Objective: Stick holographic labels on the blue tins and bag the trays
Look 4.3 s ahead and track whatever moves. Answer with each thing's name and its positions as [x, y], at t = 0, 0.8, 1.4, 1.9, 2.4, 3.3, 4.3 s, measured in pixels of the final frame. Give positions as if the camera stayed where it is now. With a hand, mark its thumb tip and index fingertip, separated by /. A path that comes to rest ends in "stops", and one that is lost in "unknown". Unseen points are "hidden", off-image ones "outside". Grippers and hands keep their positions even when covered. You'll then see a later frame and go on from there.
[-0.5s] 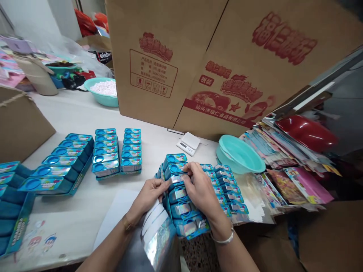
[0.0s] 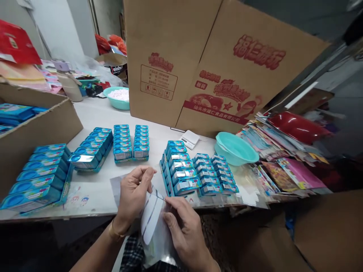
holographic label sheet: [156, 230] [158, 243] [133, 216] [154, 174] [158, 173] [155, 244] [167, 224]
holographic label: hidden hidden [179, 168] [174, 148] [174, 148] [180, 151] [180, 151]
left hand: [152, 169]/[154, 173] [155, 184]/[156, 181] [154, 167]/[162, 169] [169, 146]/[162, 156] [171, 146]/[166, 157] [143, 181]/[147, 182] [164, 194]/[170, 183]
right hand: [168, 214]/[163, 200] [171, 223]/[165, 219] [189, 165]/[189, 173] [181, 144]/[181, 148] [179, 145]/[179, 147] [171, 225]/[166, 223] [175, 206]/[173, 203]

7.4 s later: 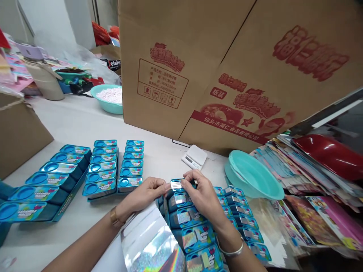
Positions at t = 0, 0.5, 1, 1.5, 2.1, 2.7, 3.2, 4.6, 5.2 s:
holographic label sheet: [149, 246] outside outside outside outside outside outside hidden hidden
tray of blue tins: [192, 228] [192, 228] [190, 235] [256, 221] stops
tray of blue tins: [132, 165] [132, 165] [132, 165] [132, 165] [132, 165] [132, 168] [137, 166] [193, 224] [193, 224]
left hand: [174, 184]/[163, 198] [166, 214]/[161, 207] outside/[174, 226] outside/[257, 231] outside outside outside unknown
right hand: [185, 180]/[186, 185] [216, 191]/[209, 179] outside/[217, 240] [298, 264]/[279, 231] outside [116, 201]/[147, 183] [126, 189]/[158, 177] unknown

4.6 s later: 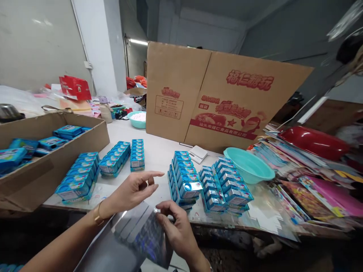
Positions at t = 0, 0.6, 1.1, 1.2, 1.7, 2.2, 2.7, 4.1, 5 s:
holographic label sheet: [139, 236] [160, 229] [159, 224] [160, 225] [158, 223] [165, 216] [168, 203] [158, 220] [170, 199]
left hand: [156, 184]/[163, 173] [169, 195]/[164, 208] [173, 195]/[168, 205] [172, 195]/[168, 205] [168, 192]/[167, 200] [181, 198]/[176, 202] [183, 185]/[181, 195] [172, 196]/[178, 192] [180, 172]/[175, 185]
right hand: [159, 215]/[157, 211] [179, 210]/[170, 199] [182, 208]/[174, 196] [181, 207]/[174, 194] [182, 204]/[177, 207] [191, 182]/[192, 189] [195, 179]/[195, 185] [182, 210]/[176, 197] [189, 169]/[189, 175]

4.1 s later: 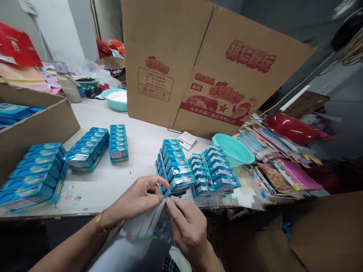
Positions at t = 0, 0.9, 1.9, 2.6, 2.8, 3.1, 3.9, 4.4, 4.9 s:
holographic label sheet: [145, 230] [160, 201] [155, 211] [142, 230] [142, 229] [141, 224] [150, 187] [155, 183] [152, 206]
left hand: [162, 198]/[168, 191] [170, 167]/[165, 181] [167, 178]/[163, 192] [164, 201]/[158, 204] [163, 198]/[157, 202] [163, 195]/[157, 199] [169, 161]/[162, 174] [170, 159]/[163, 173] [166, 171]/[161, 184]
right hand: [174, 211]/[166, 200] [181, 163]/[181, 169] [196, 173]/[193, 165] [176, 213]/[172, 200] [175, 212]/[171, 200] [175, 210]/[168, 201] [179, 156]/[180, 161] [180, 155]/[179, 160] [187, 161]/[184, 155]

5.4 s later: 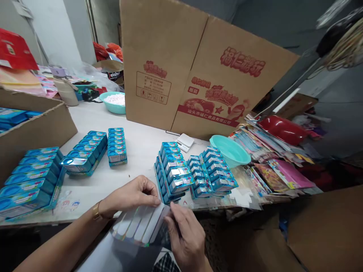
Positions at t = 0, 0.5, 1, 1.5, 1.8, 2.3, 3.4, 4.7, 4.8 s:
holographic label sheet: [139, 229] [138, 229] [128, 209] [150, 182] [152, 179] [155, 185] [156, 199] [136, 229] [137, 227]
holographic label: hidden hidden [175, 170] [170, 159] [170, 157] [169, 158] [174, 157] stops
left hand: [162, 204]/[154, 209] [162, 204]/[154, 207] [149, 204]/[159, 179] [167, 155]/[162, 168] [167, 153]/[162, 165] [166, 155]/[163, 167] [164, 161]/[160, 174] [156, 176]/[152, 176] [155, 175]/[152, 176]
right hand: [171, 219]/[169, 204] [175, 220]/[169, 212] [185, 167]/[182, 173] [176, 152]/[175, 157] [176, 151]/[175, 155] [176, 152]/[175, 156] [184, 153]/[181, 149] [175, 218]/[169, 215] [175, 218]/[169, 214]

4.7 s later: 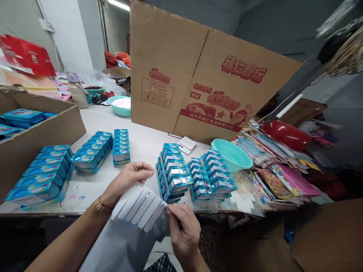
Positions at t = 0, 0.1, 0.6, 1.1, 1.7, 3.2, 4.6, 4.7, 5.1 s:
holographic label sheet: [136, 219] [136, 218] [137, 212] [146, 210] [155, 189] [152, 188] [148, 216] [149, 217] [153, 217]
holographic label: hidden hidden hidden [170, 198] [169, 154] [170, 145] hidden hidden hidden
left hand: [156, 172]/[152, 173] [155, 171]/[152, 172] [154, 168]/[151, 169] [152, 165]/[149, 167] [166, 155]/[161, 166] [158, 150]/[154, 161] [155, 159]/[152, 170] [155, 158]/[152, 169] [157, 160]/[154, 172]
right hand: [172, 213]/[167, 209] [172, 213]/[167, 208] [172, 207]/[167, 198] [183, 188]/[180, 193] [176, 150]/[176, 154] [175, 169]/[174, 162] [188, 206]/[187, 214] [187, 205]/[186, 203] [192, 207]/[187, 205]

